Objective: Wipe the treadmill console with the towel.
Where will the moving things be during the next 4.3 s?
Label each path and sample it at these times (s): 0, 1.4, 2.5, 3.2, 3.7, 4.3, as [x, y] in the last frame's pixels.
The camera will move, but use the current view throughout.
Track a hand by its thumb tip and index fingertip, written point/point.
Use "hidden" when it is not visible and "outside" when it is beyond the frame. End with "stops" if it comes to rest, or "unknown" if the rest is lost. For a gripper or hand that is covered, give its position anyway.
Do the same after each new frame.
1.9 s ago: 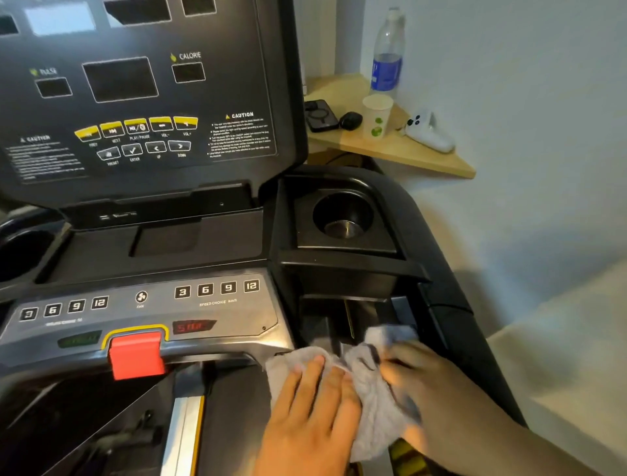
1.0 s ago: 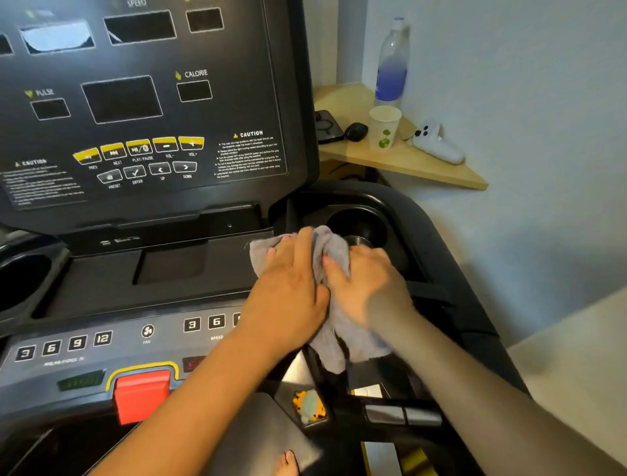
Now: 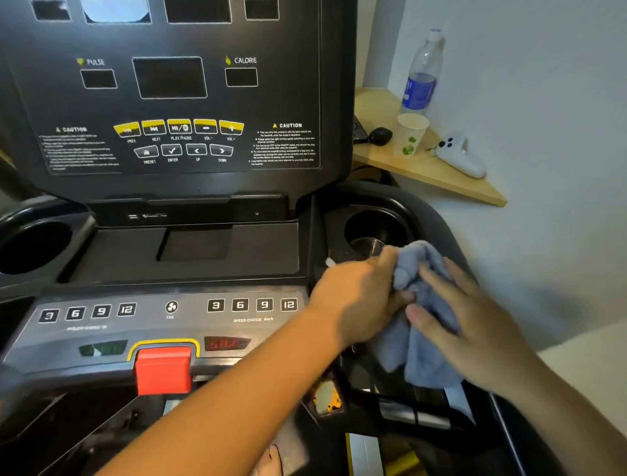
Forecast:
grey towel: [413, 312] [382, 229] [450, 286] [368, 212] [443, 264] [323, 210]
left hand: [409, 289]/[394, 251] [326, 281]/[324, 239] [331, 281]/[325, 235] [326, 287]/[322, 247] [347, 282]/[333, 239] [275, 188]/[270, 151]
right hand: [410, 304]/[409, 262] [331, 207]/[340, 197] [430, 250]/[433, 250] [353, 172]/[358, 160] [426, 256]/[438, 211] [402, 246]/[392, 248]

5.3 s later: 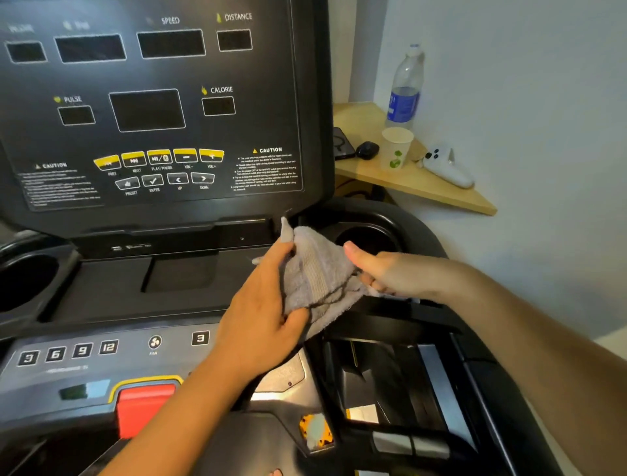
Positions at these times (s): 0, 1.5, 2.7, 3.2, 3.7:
grey towel: [315, 278] [305, 274] [356, 277] [371, 276] [414, 293]
left hand: [305, 303]/[300, 242] [290, 279]/[286, 241] [311, 302]/[318, 266] [313, 311]/[317, 271] [404, 356]/[410, 286]
right hand: [339, 245]/[378, 282] [326, 280]/[320, 277] [449, 252]/[451, 258] [462, 263]/[463, 265] [395, 264]/[434, 244]

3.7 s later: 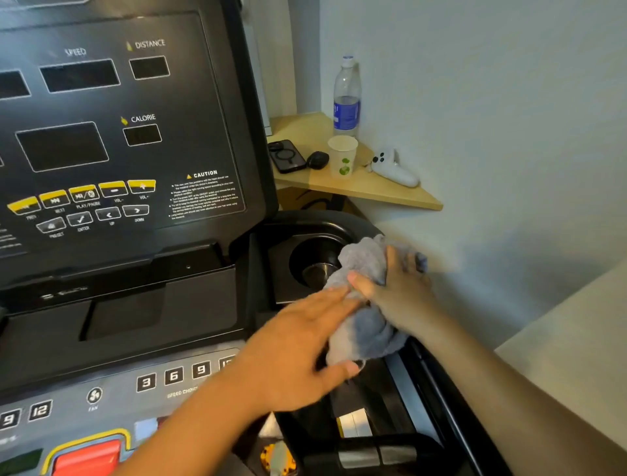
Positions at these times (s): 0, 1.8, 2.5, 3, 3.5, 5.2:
grey towel: [367, 299] [329, 255] [400, 314] [415, 290] [463, 396] [442, 367]
left hand: [358, 367]/[359, 294] [301, 313]/[295, 299] [416, 344]/[400, 281] [431, 305]/[401, 247] [465, 422]/[458, 362] [457, 414]/[425, 348]
right hand: [347, 272]/[385, 246] [299, 230]/[304, 202] [428, 320]/[432, 318] unknown

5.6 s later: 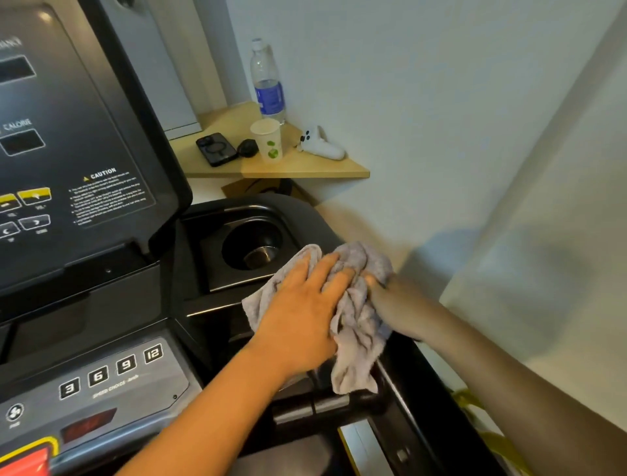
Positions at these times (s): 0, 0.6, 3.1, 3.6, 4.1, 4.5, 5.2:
grey towel: [341, 304] [322, 286] [413, 383] [381, 345] [314, 342] [262, 325] [354, 329]
left hand: [344, 330]/[350, 271] [315, 311]/[301, 246] [411, 426]/[402, 383] [364, 379]/[351, 333] [241, 372]/[249, 325] [205, 355]/[205, 321] [403, 372]/[371, 340]
right hand: [355, 277]/[361, 289] [304, 240]/[323, 220] [385, 326]/[383, 335] [361, 290]/[362, 273] [301, 302]/[314, 249] [251, 313]/[222, 266] [360, 307]/[371, 313]

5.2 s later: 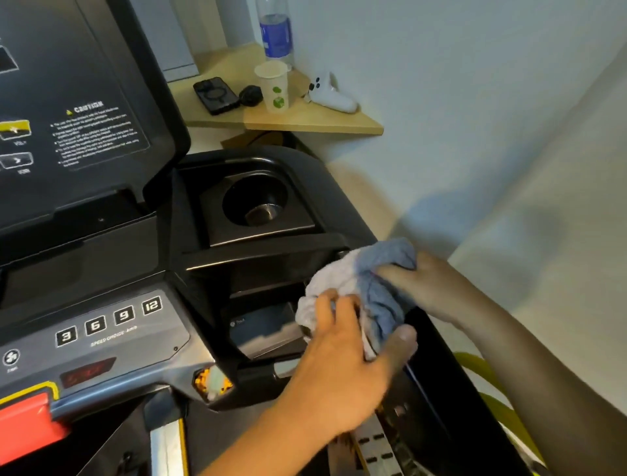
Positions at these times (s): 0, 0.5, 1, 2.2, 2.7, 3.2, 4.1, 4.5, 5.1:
grey towel: [361, 290] [394, 272] [387, 270] [363, 288] [342, 261] [358, 291] [293, 192] [279, 178] [385, 260]
left hand: [413, 332]/[378, 300] [504, 358]/[464, 291] [428, 304]/[433, 271] [432, 360]/[399, 285] [408, 312]/[390, 253] [391, 337]/[379, 276] [317, 210]/[294, 170] [322, 207]/[305, 183] [369, 292]/[390, 260]

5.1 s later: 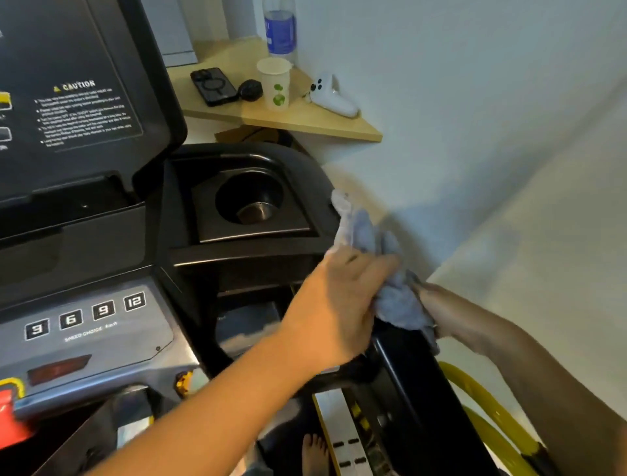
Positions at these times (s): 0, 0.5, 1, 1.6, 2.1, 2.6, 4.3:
grey towel: [380, 270] [302, 249] [334, 278] [374, 301] [359, 304] [407, 441] outside
left hand: [364, 301]/[388, 271] [326, 324]/[324, 308] [418, 378]/[380, 300] [422, 363]/[388, 341] [389, 313]/[353, 262] outside/[385, 391] outside
right hand: [395, 293]/[392, 306] [308, 268]/[310, 188] [366, 340]/[382, 307] [407, 330]/[401, 343] [369, 277]/[388, 240] [390, 416]/[408, 336] outside

